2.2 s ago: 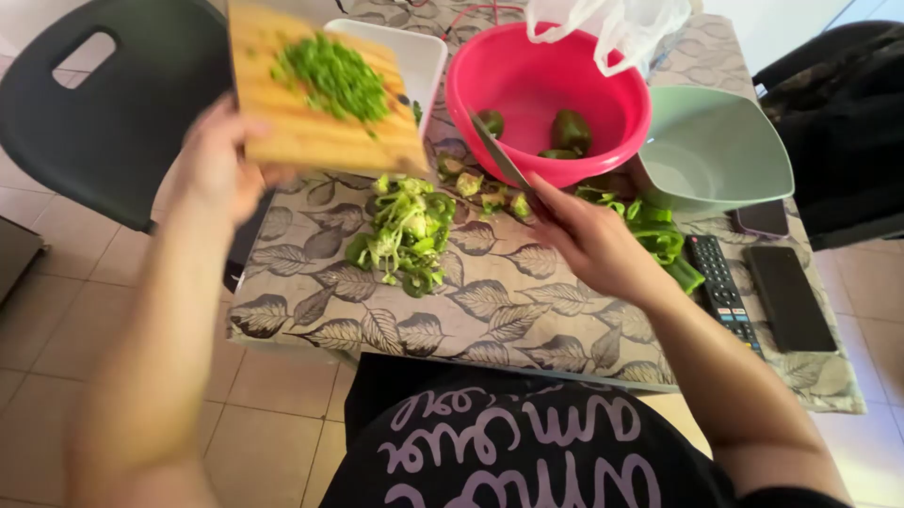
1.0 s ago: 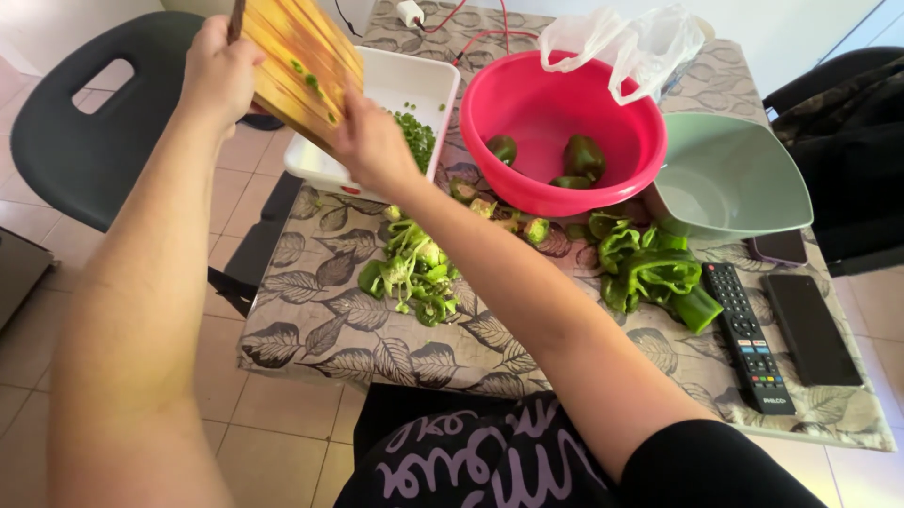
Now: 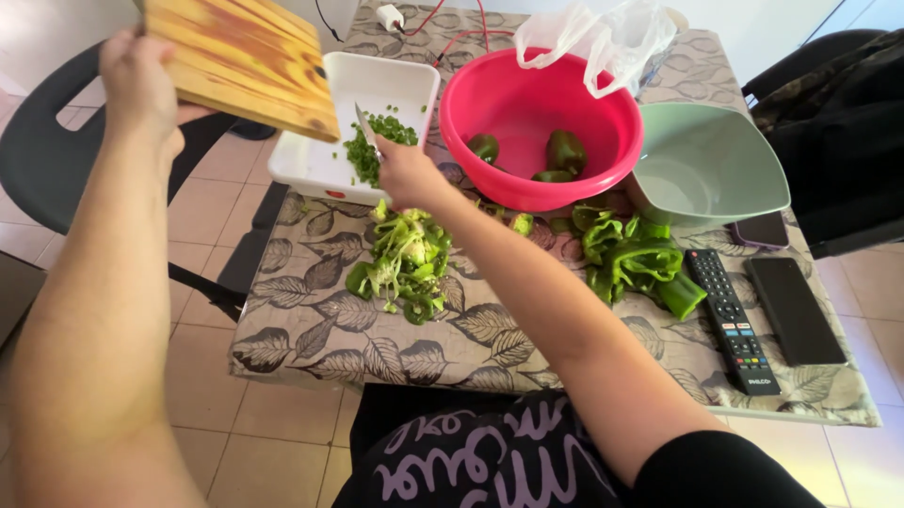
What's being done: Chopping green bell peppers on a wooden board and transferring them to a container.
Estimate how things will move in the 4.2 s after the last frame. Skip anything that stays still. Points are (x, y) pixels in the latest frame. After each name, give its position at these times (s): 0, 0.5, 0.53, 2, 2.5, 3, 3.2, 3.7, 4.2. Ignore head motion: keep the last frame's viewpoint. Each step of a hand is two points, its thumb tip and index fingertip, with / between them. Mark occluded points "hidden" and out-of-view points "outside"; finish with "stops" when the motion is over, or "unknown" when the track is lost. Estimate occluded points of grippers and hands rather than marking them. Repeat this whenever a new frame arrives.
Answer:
wooden cutting board: (243, 59) (211, 102) (232, 112) (545, 332) stops
knife with dark red handle: (371, 138) (504, 245) (520, 250) (601, 272) (595, 292) (639, 264) (542, 268) (596, 332) (614, 345)
small flat green pepper piece: hidden hidden hidden hidden hidden (586, 318) (540, 322) (547, 316) hidden
left hand: (164, 50)/(159, 33) (123, 133)/(120, 113) (141, 149)/(141, 127) (480, 346)/(473, 315) (512, 353)/(491, 315) (512, 365)/(494, 292) (516, 344)/(536, 341) (556, 343)/(547, 338) (557, 340)/(548, 341)
right hand: (389, 168)/(376, 139) (524, 249)/(494, 239) (547, 259)/(516, 246) (618, 305)/(617, 275) (619, 315)/(620, 282) (607, 317)/(615, 288) (548, 312)/(553, 279) (617, 374)/(602, 337) (636, 387)/(618, 348)

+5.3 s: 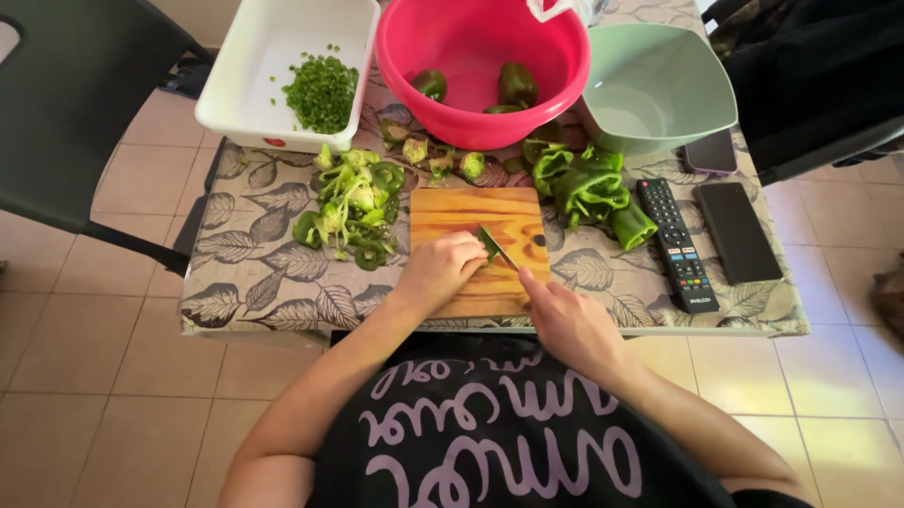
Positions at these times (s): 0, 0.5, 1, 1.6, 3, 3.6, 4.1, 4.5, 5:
knife with dark red handle: (513, 264) (511, 259) (507, 256) (505, 265) (533, 262) (518, 262) (533, 275) (511, 261) (514, 265)
left hand: (487, 258)/(483, 263) (487, 257)/(481, 263) (487, 259)/(478, 265) (488, 258)/(480, 268) (493, 263)/(487, 231) (487, 253)/(490, 249) stops
right hand: (534, 307)/(520, 274) (536, 303)/(520, 271) (533, 296)/(517, 267) (533, 311)/(517, 278) (548, 303)/(536, 273) (542, 298)/(523, 271) (562, 315)/(543, 289) (535, 297)/(516, 269) (541, 303)/(520, 273)

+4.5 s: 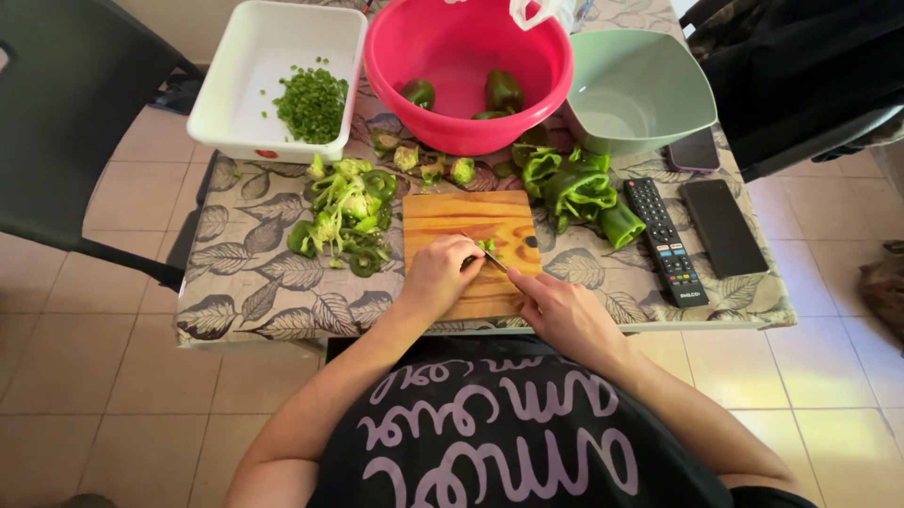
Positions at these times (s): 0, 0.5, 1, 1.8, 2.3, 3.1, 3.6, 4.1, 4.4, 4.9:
knife with dark red handle: (504, 268) (508, 273) (519, 272) (514, 273) (502, 272) (510, 272) (497, 272) (532, 287) (540, 279) (598, 213)
left hand: (479, 260)/(481, 259) (478, 260)/(479, 261) (473, 266)/(480, 260) (473, 262)/(470, 267) (473, 263)/(472, 266) (466, 271)/(471, 272) (467, 265)/(467, 266) (463, 255)/(484, 245) (477, 266)/(512, 255) (469, 275)/(459, 264)
right hand: (529, 303)/(510, 276) (536, 309)/(513, 280) (551, 310)/(525, 281) (545, 310)/(521, 282) (530, 307)/(510, 284) (539, 308)/(514, 279) (522, 297)/(498, 274) (551, 306)/(535, 280) (556, 303)/(543, 276) (608, 245)/(606, 222)

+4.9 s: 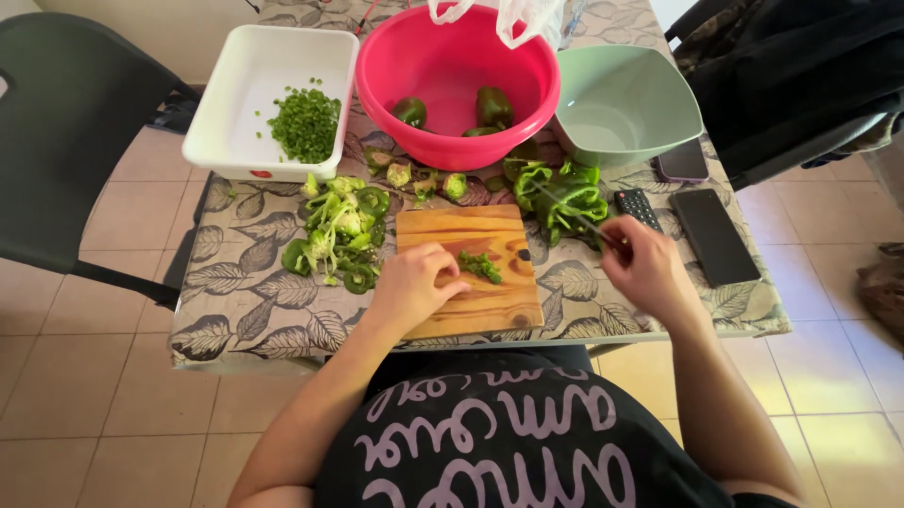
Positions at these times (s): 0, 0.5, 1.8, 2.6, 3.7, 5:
knife with dark red handle: (590, 227) (528, 200) (518, 206) (491, 258) (467, 266) (516, 258)
curved green pepper chunk: hidden hidden (502, 185) (436, 257) (436, 257) (451, 252)
left hand: (465, 291)/(454, 279) (475, 256)/(470, 256) (468, 255)/(454, 211) (447, 285)/(420, 260) (446, 278)/(415, 261) (458, 273)/(453, 260)
right hand: (601, 258)/(598, 236) (529, 219)/(540, 207) (519, 216)/(518, 201) (514, 299)/(496, 256) (479, 295)/(466, 279) (550, 261)/(526, 259)

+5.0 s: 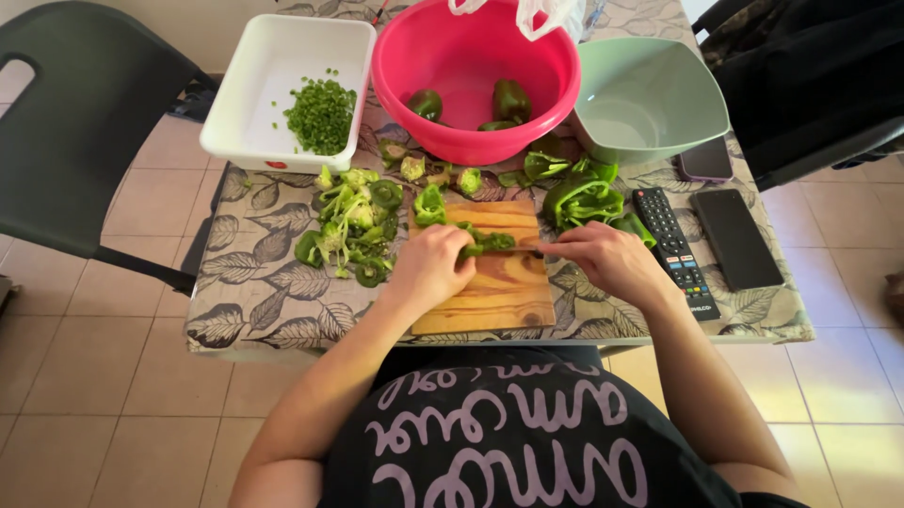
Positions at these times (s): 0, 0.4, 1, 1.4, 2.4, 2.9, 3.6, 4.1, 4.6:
knife with dark red handle: (534, 250) (534, 234) (536, 250) (539, 254) (533, 287) (514, 280) (490, 270) (508, 277) (507, 277)
curved green pepper chunk: (468, 243) (478, 262) (469, 268) (477, 270) stops
left hand: (474, 263)/(470, 251) (473, 263)/(469, 249) (455, 269)/(446, 254) (462, 280)/(468, 263) (477, 284)/(487, 268) (471, 283)/(476, 266) (475, 284)/(478, 266) stops
right hand: (569, 254)/(544, 251) (564, 249)/(543, 235) (562, 274)/(542, 246) (564, 284)/(545, 251) (557, 322)/(539, 295) (560, 319)/(533, 300) (531, 298)/(499, 271) (551, 307)/(513, 281) (548, 309)/(516, 282)

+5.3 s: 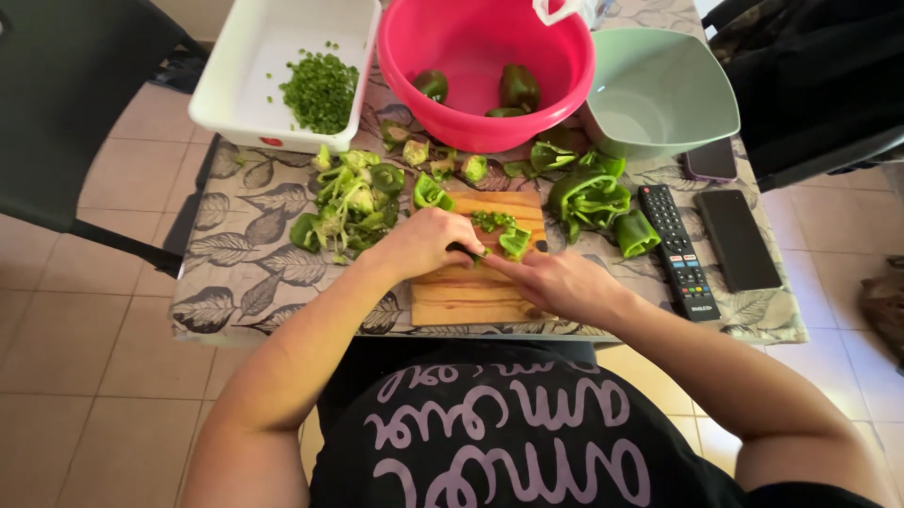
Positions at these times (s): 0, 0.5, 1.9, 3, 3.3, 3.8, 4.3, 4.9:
knife with dark red handle: (484, 255) (503, 268) (532, 268) (512, 267) (496, 253) (490, 253) (495, 258) (494, 267)
right hand: (523, 286)/(488, 258) (543, 295)/(504, 269) (562, 310)/(536, 276) (539, 310)/(518, 276) (521, 295)/(501, 263) (520, 291)/(499, 261) (523, 300)/(502, 264) (527, 310)/(500, 274)

